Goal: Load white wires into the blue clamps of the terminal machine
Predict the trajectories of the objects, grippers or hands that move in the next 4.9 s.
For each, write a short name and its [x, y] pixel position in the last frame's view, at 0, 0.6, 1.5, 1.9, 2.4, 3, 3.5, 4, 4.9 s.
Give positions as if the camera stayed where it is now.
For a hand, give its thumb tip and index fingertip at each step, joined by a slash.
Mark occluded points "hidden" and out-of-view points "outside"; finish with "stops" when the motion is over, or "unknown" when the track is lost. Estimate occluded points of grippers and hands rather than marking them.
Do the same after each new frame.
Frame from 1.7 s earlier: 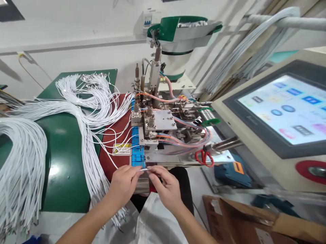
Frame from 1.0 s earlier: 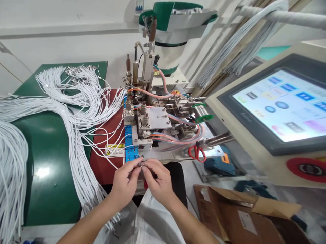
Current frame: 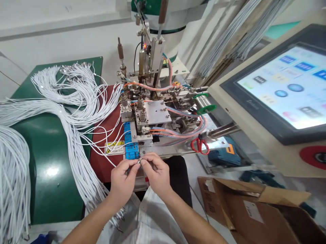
white wire: [139, 161] [136, 160] [134, 171] [132, 160] [133, 166] [134, 162] [133, 156] [131, 155] [129, 157]
left hand: [137, 164]/[140, 162] [136, 163]/[138, 164] [134, 171]/[139, 175] [133, 162]/[134, 163] [135, 170]/[136, 174] [134, 164]/[136, 165] [127, 159]/[133, 157] [126, 157]/[130, 157] [125, 158]/[130, 157]
right hand: [143, 160]/[141, 163] [141, 160]/[139, 164] [141, 167]/[139, 173] [137, 157]/[135, 161] [136, 165]/[140, 170] [140, 159]/[139, 163] [145, 154]/[143, 159] [143, 155]/[142, 158] [143, 149]/[145, 158]

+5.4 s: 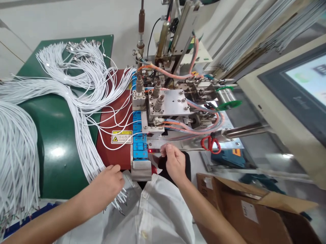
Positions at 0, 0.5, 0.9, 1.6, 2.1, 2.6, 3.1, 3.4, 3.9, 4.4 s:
white wire: hidden [145, 155] [149, 151] [148, 153] [144, 151] [146, 155] [145, 151] [145, 150] [143, 149] [142, 147]
left hand: [121, 182]/[121, 188] [141, 156]/[145, 154] [145, 152]/[148, 151] [144, 154]/[147, 154] [141, 153]/[143, 153] [142, 157]/[144, 162] [141, 153]/[142, 153] [141, 153]/[143, 153] [136, 151]/[143, 150] [133, 146]/[139, 149]
right hand: [168, 144]/[162, 154] [152, 154]/[148, 155] [155, 153]/[151, 152] [151, 153]/[149, 156] [148, 150]/[145, 153] [150, 154]/[147, 157] [148, 153]/[145, 156] [148, 150]/[147, 152] [152, 147]/[151, 151] [150, 146]/[150, 150]

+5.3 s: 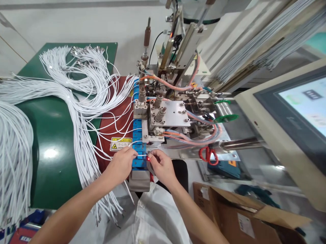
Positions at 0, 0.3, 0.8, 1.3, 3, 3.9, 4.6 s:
white wire: [141, 156] [141, 156] [141, 155] [139, 150] [132, 143] stops
white wire: hidden hidden hidden hidden [139, 184] [154, 164] [152, 162]
left hand: [132, 155]/[138, 158] [132, 156]/[137, 158] [131, 157]/[137, 158] [131, 160]/[135, 153] [128, 178]/[123, 183] [151, 167]/[152, 166] [150, 166]/[152, 166]
right hand: [149, 155]/[149, 159] [149, 156]/[149, 160] [149, 152]/[149, 160] [163, 148]/[158, 156] [177, 168]/[163, 171] [158, 165]/[155, 167] [156, 163]/[154, 166]

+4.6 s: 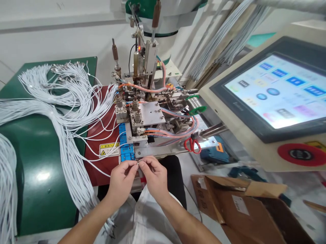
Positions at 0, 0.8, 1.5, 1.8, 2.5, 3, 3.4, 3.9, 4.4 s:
white wire: [138, 162] [135, 167] [135, 163] [133, 160] [129, 157] [129, 158] [129, 158] [128, 157] [118, 149]
left hand: [137, 165]/[139, 165] [133, 170]/[135, 174] [132, 165]/[135, 165] [128, 162]/[135, 159] [120, 159]/[126, 159] [120, 159]/[127, 159] [120, 159]/[127, 159] [120, 162]/[126, 158] [109, 203]/[104, 211]
right hand: [141, 161]/[140, 165] [138, 166]/[137, 171] [138, 163]/[137, 166] [139, 158]/[138, 162] [139, 157]/[138, 160] [138, 154]/[137, 159] [138, 152]/[138, 159] [143, 148]/[143, 157] [152, 152]/[150, 163]

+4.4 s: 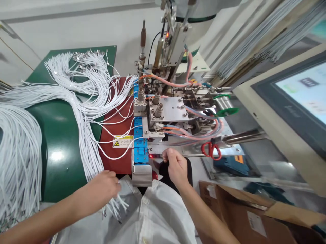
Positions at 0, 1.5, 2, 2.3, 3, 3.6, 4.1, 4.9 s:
white wire: hidden [150, 163] [152, 160] [152, 158] [151, 161] [149, 157] [149, 156] [144, 151]
left hand: [120, 190]/[115, 197] [142, 165]/[148, 156] [148, 163]/[151, 162] [148, 161]/[150, 161] [148, 164]/[150, 168] [147, 162]/[148, 158] [146, 162]/[148, 151] [134, 151]/[138, 151]
right hand: [170, 149]/[165, 160] [157, 162]/[154, 164] [156, 159]/[152, 160] [155, 158]/[151, 159] [154, 162]/[151, 165] [153, 158]/[151, 160] [154, 157]/[151, 161] [152, 151]/[151, 155]

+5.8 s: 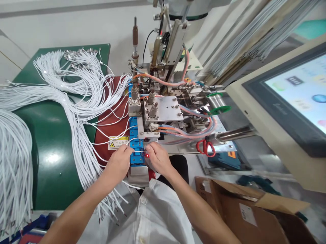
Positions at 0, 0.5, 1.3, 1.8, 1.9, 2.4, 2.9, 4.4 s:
white wire: [139, 152] [138, 151] [138, 151] [129, 141] stops
white wire: hidden hidden hidden [134, 182] [140, 174] [147, 159] [145, 160] [144, 161]
left hand: [128, 153]/[135, 153] [128, 154]/[135, 153] [130, 155]/[135, 152] [126, 179]/[125, 182] [133, 173]/[132, 174] [145, 162]/[149, 160] [142, 161]/[146, 160] [141, 164]/[144, 166]
right hand: [148, 146]/[147, 153] [148, 149]/[148, 154] [148, 146]/[149, 154] [168, 147]/[162, 157] [166, 154]/[156, 160] [157, 156]/[154, 157] [149, 160]/[147, 161] [148, 160]/[146, 165]

